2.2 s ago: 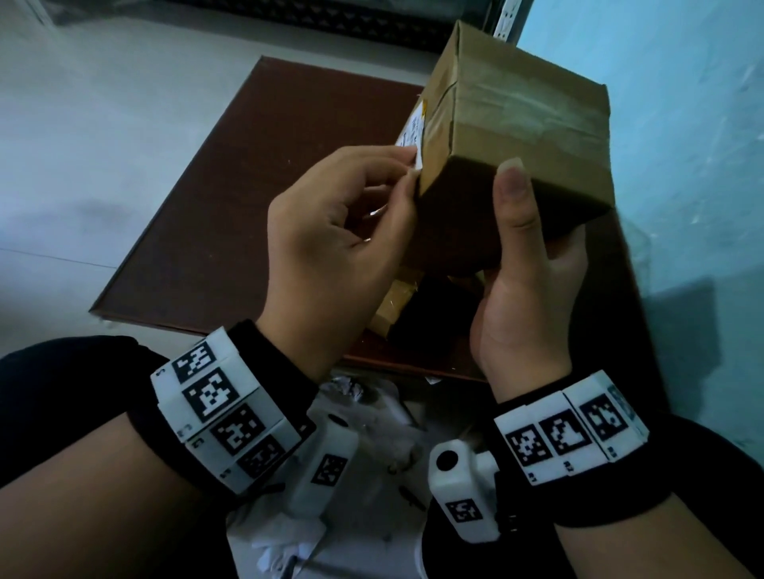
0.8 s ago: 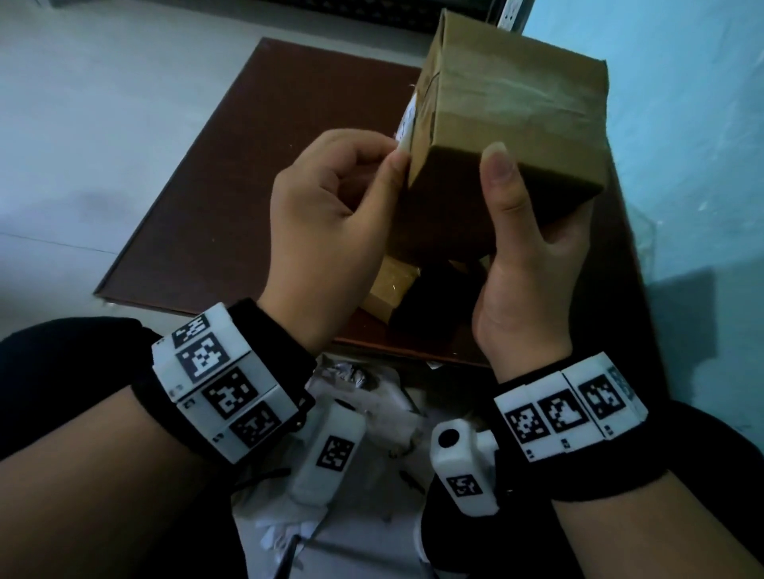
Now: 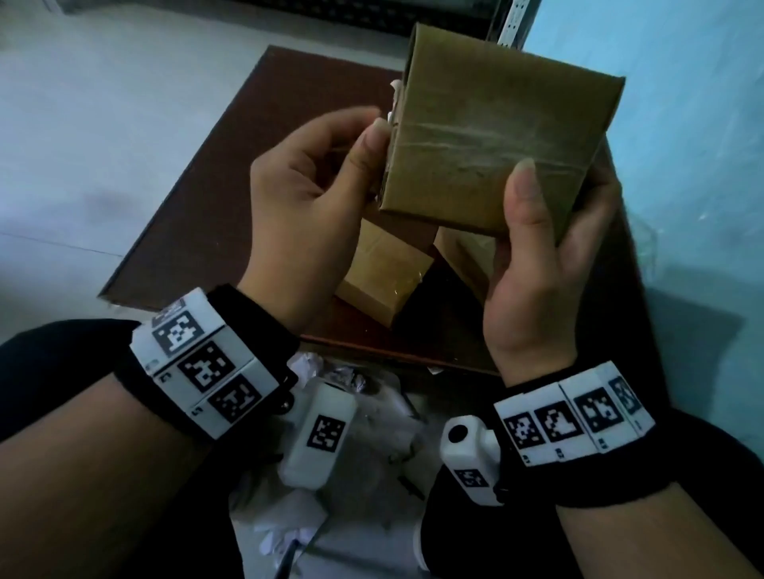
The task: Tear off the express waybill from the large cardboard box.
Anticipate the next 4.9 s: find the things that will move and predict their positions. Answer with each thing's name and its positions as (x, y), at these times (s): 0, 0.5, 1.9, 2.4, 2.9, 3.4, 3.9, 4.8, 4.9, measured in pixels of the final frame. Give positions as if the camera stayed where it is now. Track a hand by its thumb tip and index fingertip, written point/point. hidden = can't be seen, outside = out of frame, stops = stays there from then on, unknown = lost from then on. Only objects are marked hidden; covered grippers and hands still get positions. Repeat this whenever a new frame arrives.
large cardboard box: (495, 131) (456, 166) (502, 118) (503, 122) (497, 133) (494, 119) (486, 138) (448, 157) (454, 159)
white express waybill: (394, 107) (368, 109) (412, 70) (393, 98) (398, 96) (397, 70) (391, 95) (414, 99) (420, 105)
left hand: (373, 135)/(375, 125) (351, 122)/(363, 121) (364, 141)/(384, 140) (370, 143)/(387, 144) (368, 134)/(380, 127) (363, 126)/(378, 102) (368, 125)/(383, 103) (375, 163)/(410, 137) (387, 161)/(405, 135)
right hand: (514, 181)/(546, 156) (630, 123)/(512, 141) (418, 211)/(519, 144) (415, 216)/(558, 137) (408, 222)/(523, 147) (402, 236)/(475, 182) (416, 219)/(470, 173) (415, 243)/(517, 144) (419, 240)/(526, 144)

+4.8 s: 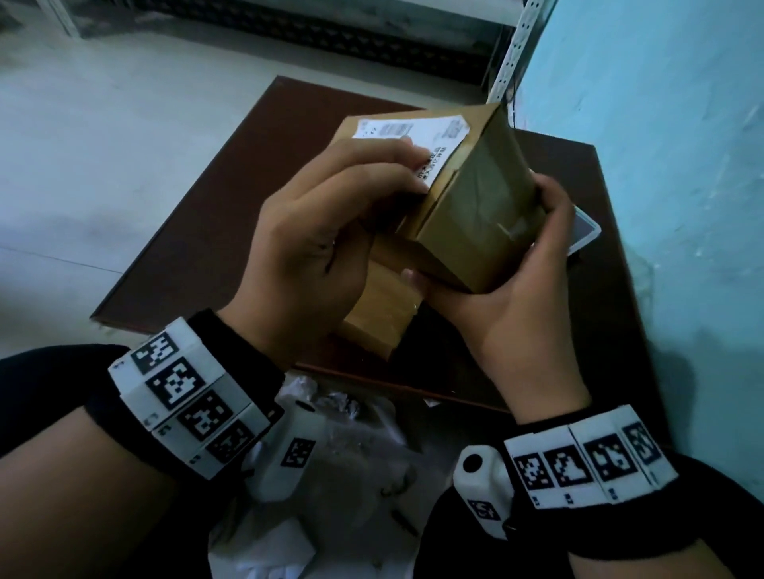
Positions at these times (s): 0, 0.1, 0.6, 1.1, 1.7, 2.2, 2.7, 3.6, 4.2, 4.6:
large cardboard box: (448, 193) (453, 195) (448, 192) (443, 209) (449, 206) (450, 201) (453, 207) (455, 185) (457, 184) (476, 170)
white express waybill: (415, 141) (420, 146) (412, 161) (406, 166) (397, 165) (391, 151) (393, 154) (396, 149) (397, 152) (415, 145)
left hand: (375, 199)/(411, 177) (388, 198)/(406, 174) (348, 161)/(382, 149) (387, 191)/(386, 190) (379, 190)/(378, 163) (379, 187)/(373, 158) (383, 186)/(395, 166) (379, 191)/(389, 203) (383, 190)/(388, 198) (374, 194)/(386, 200)
right hand: (414, 277)/(516, 183) (417, 274)/(524, 184) (416, 266)/(523, 183) (410, 280)/(510, 198) (412, 284)/(521, 202) (389, 286)/(509, 218) (392, 289)/(511, 221) (485, 212)/(528, 229) (465, 211)/(519, 209) (468, 223)/(515, 199)

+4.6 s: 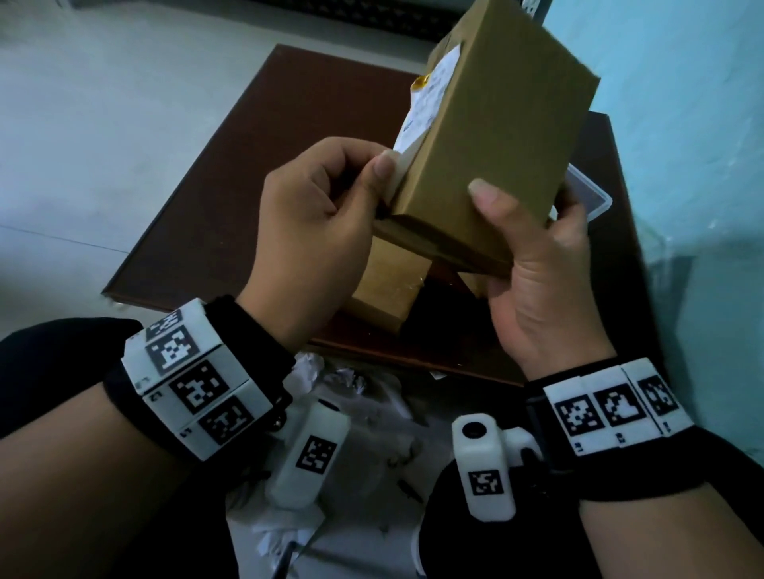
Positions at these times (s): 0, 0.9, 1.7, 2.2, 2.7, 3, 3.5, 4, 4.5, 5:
large cardboard box: (487, 137) (512, 136) (503, 142) (496, 181) (480, 196) (480, 196) (458, 153) (466, 148) (478, 153) (468, 168)
white express waybill: (424, 110) (420, 105) (421, 94) (435, 118) (423, 128) (410, 131) (376, 100) (407, 104) (396, 103) (390, 116)
left hand: (381, 163)/(394, 169) (391, 159)/(401, 156) (378, 144)/(394, 144) (390, 162)/(391, 161) (396, 157)/(401, 148) (368, 141)/(393, 142) (338, 108)/(328, 86) (349, 145)/(338, 59) (375, 136)/(371, 137) (372, 144)/(372, 143)
right hand: (478, 192)/(526, 169) (441, 209)/(523, 153) (432, 228)/(479, 174) (531, 167)/(532, 139) (523, 190)/(521, 149) (513, 192)/(520, 147) (457, 234)/(523, 141) (434, 253)/(566, 126) (440, 250)/(565, 143) (433, 255)/(550, 149)

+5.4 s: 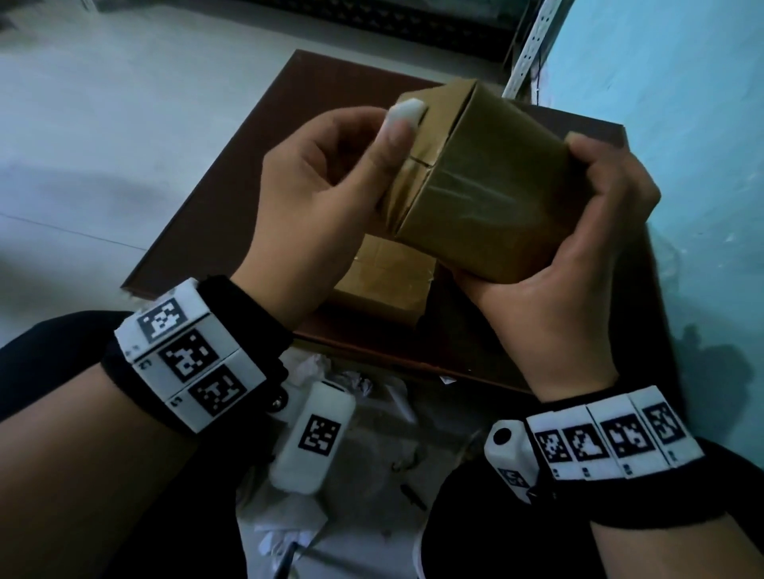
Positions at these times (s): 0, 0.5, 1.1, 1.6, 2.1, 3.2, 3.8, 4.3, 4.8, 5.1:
large cardboard box: (480, 181) (459, 161) (509, 166) (513, 180) (503, 192) (495, 159) (499, 176) (495, 166) (495, 168) (509, 153)
white express waybill: (406, 116) (389, 105) (443, 88) (438, 114) (418, 127) (408, 102) (422, 107) (411, 102) (414, 95) (423, 94)
left hand: (386, 131)/(399, 136) (359, 129)/(365, 127) (415, 159)/(415, 144) (407, 173)/(411, 182) (394, 164)/(405, 183) (387, 134)/(386, 134) (391, 123)/(383, 125) (395, 124)/(412, 116) (415, 104)/(419, 127) (385, 106)/(413, 126)
right hand: (443, 258)/(561, 166) (572, 173)/(553, 176) (486, 205)/(560, 162) (471, 224)/(547, 170) (464, 245)/(533, 163) (464, 252)/(549, 152) (471, 257)/(587, 135) (453, 262)/(582, 141) (456, 259)/(576, 133) (459, 258)/(599, 141)

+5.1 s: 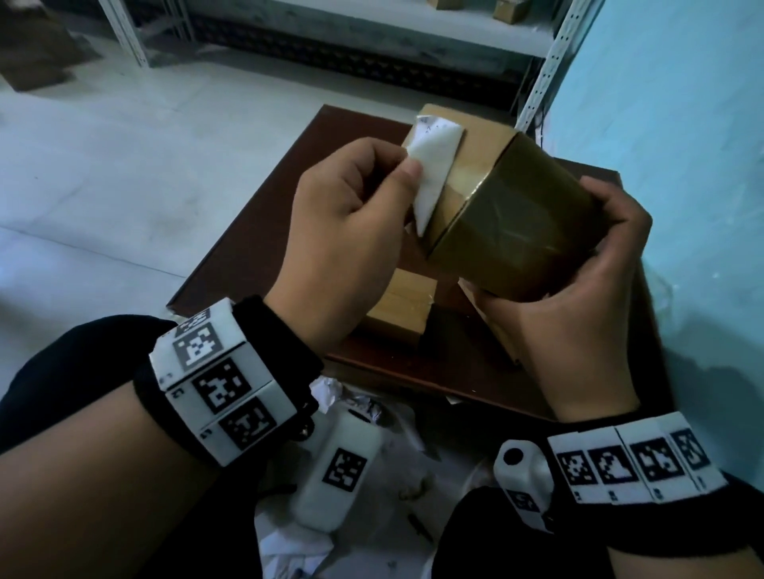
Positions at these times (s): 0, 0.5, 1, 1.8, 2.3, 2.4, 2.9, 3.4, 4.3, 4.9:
large cardboard box: (501, 203) (465, 204) (523, 187) (526, 228) (534, 226) (528, 225) (531, 221) (510, 240) (507, 219) (491, 213)
white express waybill: (432, 161) (425, 163) (466, 163) (509, 201) (495, 199) (506, 203) (499, 208) (500, 201) (467, 185) (459, 172)
left hand: (403, 168)/(424, 184) (406, 196)/(410, 197) (466, 205)/(449, 178) (477, 231)/(471, 240) (483, 232)/(476, 226) (477, 234)/(471, 235) (508, 241)/(491, 208) (473, 220)/(487, 208) (482, 209)/(477, 207) (474, 208)/(467, 208)
right hand: (462, 286)/(574, 194) (534, 228)/(544, 234) (480, 258)/(550, 230) (533, 231)/(564, 233) (541, 238)/(573, 240) (564, 230)/(583, 238) (537, 237)/(574, 246) (606, 210)/(559, 218) (514, 255)/(582, 232) (558, 230)/(558, 259)

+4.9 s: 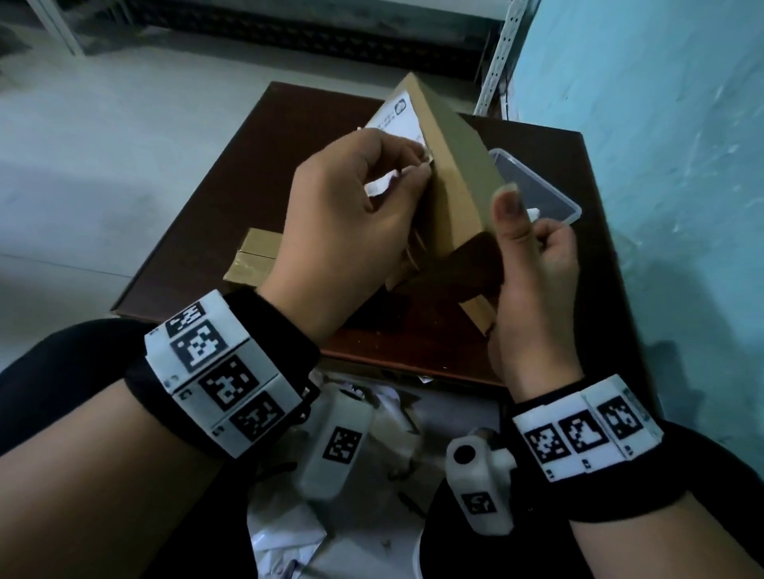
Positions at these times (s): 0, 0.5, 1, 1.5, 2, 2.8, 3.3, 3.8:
large cardboard box: (436, 177) (487, 158) (485, 184) (475, 206) (473, 211) (467, 221) (462, 224) (437, 235)
white express waybill: (398, 134) (444, 132) (468, 140) (457, 177) (457, 172) (449, 182) (423, 174) (440, 182)
left hand: (417, 172)/(412, 174) (452, 173)/(426, 153) (427, 184)/(432, 178) (459, 215)/(431, 146) (418, 182)/(424, 186) (434, 195)/(430, 193) (439, 186)/(426, 178) (424, 174)/(422, 190)
right hand: (500, 186)/(513, 222) (427, 238)/(532, 186) (505, 188)/(515, 200) (488, 199)/(531, 214) (487, 208)/(543, 215) (506, 204)/(513, 191) (507, 194)/(509, 200) (498, 209)/(452, 218)

